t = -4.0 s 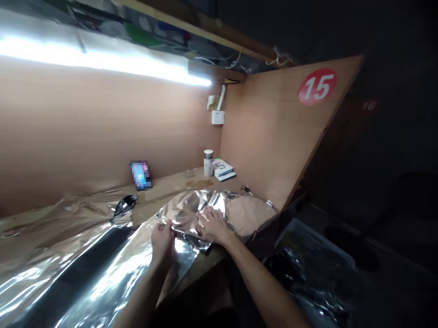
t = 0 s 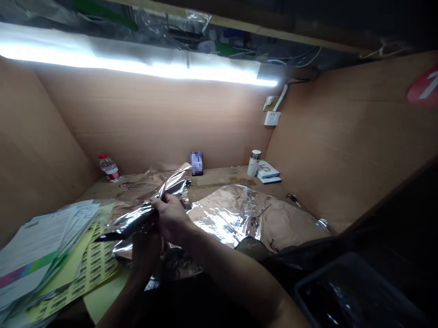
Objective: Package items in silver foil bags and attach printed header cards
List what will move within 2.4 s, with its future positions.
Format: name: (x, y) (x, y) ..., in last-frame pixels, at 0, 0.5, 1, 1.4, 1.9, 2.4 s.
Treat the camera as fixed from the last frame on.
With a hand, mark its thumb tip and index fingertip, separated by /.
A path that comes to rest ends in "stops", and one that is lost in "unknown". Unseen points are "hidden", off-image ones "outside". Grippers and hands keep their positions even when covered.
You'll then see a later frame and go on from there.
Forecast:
silver foil bag: (147, 211) (147, 195) (148, 175) stops
silver foil bag: (226, 215) (212, 221) (222, 224) (228, 216) (229, 213) (222, 219)
right hand: (152, 192)/(151, 199) (167, 278)/(168, 252) (248, 208)/(242, 213) (268, 202)/(272, 202) (245, 221)/(250, 210) (249, 225)/(249, 212)

